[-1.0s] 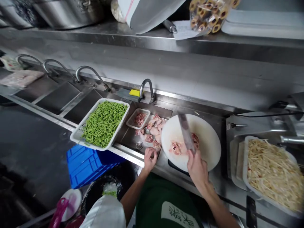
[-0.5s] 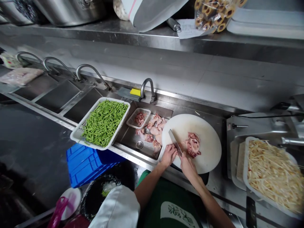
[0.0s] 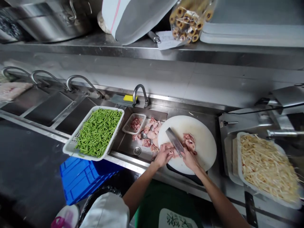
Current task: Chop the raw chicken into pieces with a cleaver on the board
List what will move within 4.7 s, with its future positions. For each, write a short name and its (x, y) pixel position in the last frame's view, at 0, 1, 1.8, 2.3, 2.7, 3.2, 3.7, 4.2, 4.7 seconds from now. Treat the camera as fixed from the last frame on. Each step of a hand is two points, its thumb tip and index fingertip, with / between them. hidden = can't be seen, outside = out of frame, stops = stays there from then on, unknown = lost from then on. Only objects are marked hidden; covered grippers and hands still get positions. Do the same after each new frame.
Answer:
steel cleaver: (175, 141) (180, 147) (172, 141) (165, 136) (165, 136) (164, 135) (214, 146) (175, 158) (188, 156)
small raw chicken piece: (172, 151) (174, 149) (168, 145) (167, 146) (166, 145) (166, 145) hidden hidden hidden
raw chicken piece with skin: hidden hidden hidden hidden hidden hidden (182, 147) (165, 136) (166, 139)
left hand: (173, 154)/(175, 149) (173, 152)/(175, 151) (166, 147)/(167, 147) (166, 148)/(168, 147) (165, 146)/(167, 146) (166, 147)/(169, 147) (182, 152)/(187, 152) (169, 135)/(165, 130) unknown
right hand: (182, 151)/(181, 147) (188, 161)/(187, 159) (179, 154)/(179, 150) (173, 149)/(172, 146) unknown

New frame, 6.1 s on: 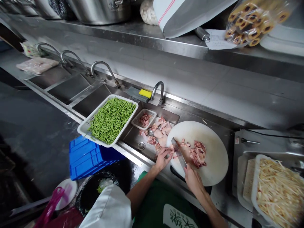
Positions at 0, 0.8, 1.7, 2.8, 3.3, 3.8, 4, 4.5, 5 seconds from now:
steel cleaver: (179, 153) (185, 155) (199, 154) (205, 139) (227, 190) (223, 190) (219, 188) (186, 161) (188, 154)
raw chicken piece with skin: (174, 150) (175, 153) (177, 142) (182, 147) hidden hidden hidden hidden hidden
red raw chicken chunk: hidden hidden hidden hidden hidden (196, 157) (192, 148) (183, 140) (180, 156)
left hand: (170, 154)/(172, 153) (173, 154)/(174, 153) (179, 141)/(181, 142) (181, 151)/(180, 142) (200, 158)/(201, 157) (199, 165)/(201, 161) (200, 154)/(198, 150) (189, 145)/(188, 140) (173, 162)/(179, 162)
right hand: (186, 168)/(185, 167) (191, 170)/(190, 172) (201, 169)/(200, 168) (203, 149)/(201, 149) (223, 202)/(218, 203) (221, 206)/(215, 205) (218, 206)/(212, 203) (192, 177)/(189, 172) (193, 173)/(192, 170)

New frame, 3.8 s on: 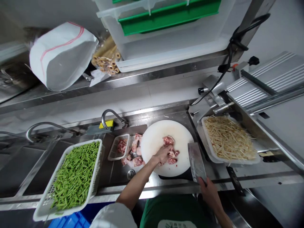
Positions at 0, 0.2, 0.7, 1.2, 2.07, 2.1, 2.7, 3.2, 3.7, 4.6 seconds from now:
steel cleaver: (197, 163) (193, 164) (163, 161) (161, 154) (154, 155) (155, 154) (153, 159) (153, 156) (156, 157) (169, 152)
red raw chicken chunk: (170, 151) (162, 147) (149, 146) (157, 160) (157, 160) (157, 160) (157, 160) (157, 160) (158, 160) (159, 157)
left hand: (173, 156)/(172, 152) (166, 148)/(164, 145) (152, 147)/(151, 144) (152, 171)/(156, 167) (147, 172)/(148, 170) (150, 170)/(151, 167) (140, 173)/(141, 171) (140, 175)/(141, 173) (157, 165)/(159, 162) (160, 161)/(156, 155)
right hand: (200, 178)/(199, 180) (197, 180)/(196, 180) (172, 171)/(170, 169) (171, 168)/(171, 165) (165, 161)/(165, 159) (165, 161)/(165, 159) (165, 165)/(166, 164) (163, 163)/(165, 162) (166, 164)/(166, 165) (176, 165)/(177, 166)

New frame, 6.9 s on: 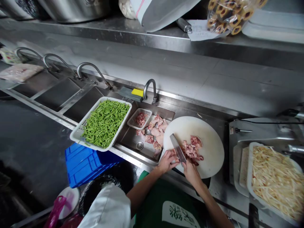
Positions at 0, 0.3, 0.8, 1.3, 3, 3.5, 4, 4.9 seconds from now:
steel cleaver: (179, 150) (178, 150) (172, 144) (182, 146) (217, 176) (178, 162) (194, 159) (190, 151)
raw chicken strip: hidden hidden hidden hidden (199, 142) (190, 142) (181, 141) (180, 145)
left hand: (178, 163)/(178, 156) (176, 156)/(177, 153) (171, 156)/(172, 153) (173, 157)/(174, 154) (202, 146)/(199, 144) unknown

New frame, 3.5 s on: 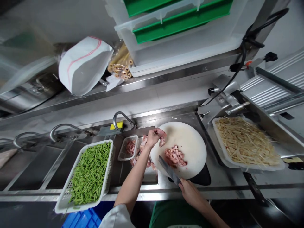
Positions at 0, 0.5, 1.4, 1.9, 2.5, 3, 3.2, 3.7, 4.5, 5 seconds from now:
steel cleaver: (170, 171) (183, 161) (176, 154) (170, 147) (172, 159) (161, 151) (158, 146) (172, 146) (169, 168) (182, 161)
raw chicken strip: (169, 147) (162, 151) (162, 155) (167, 157) (163, 161) (160, 160) (160, 160) (164, 162) hidden hidden
rounded raw chicken chunk: hidden (172, 141) (172, 141) (172, 141) (172, 141) (172, 141) (172, 141) (168, 140) (162, 139) (165, 155)
right hand: (182, 184)/(180, 186) (192, 175)/(191, 176) (185, 165)/(184, 166) (179, 161)/(181, 159) (181, 168)/(181, 166) (169, 161)/(170, 160) (164, 161)/(166, 159) (179, 157)/(179, 156) (181, 182)/(180, 182) (191, 174)/(191, 175)

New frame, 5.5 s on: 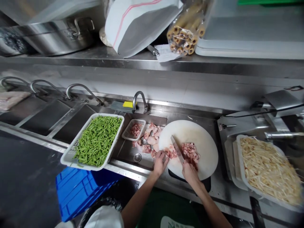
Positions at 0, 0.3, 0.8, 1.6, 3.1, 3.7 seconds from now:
steel cleaver: (178, 149) (183, 153) (168, 143) (213, 165) (180, 148) (177, 150)
rounded raw chicken chunk: (170, 152) (173, 150) (169, 150) (175, 147) (175, 151) (174, 150)
left hand: (168, 156)/(169, 153) (167, 152)/(168, 151) (167, 154)/(169, 153) (177, 150)/(179, 147) (171, 151)/(172, 148) (173, 152)/(175, 151)
right hand: (184, 165)/(183, 157) (190, 166)/(189, 163) (174, 156)/(173, 155) (213, 182)/(212, 184) (186, 160)/(186, 151) (183, 162)/(183, 155)

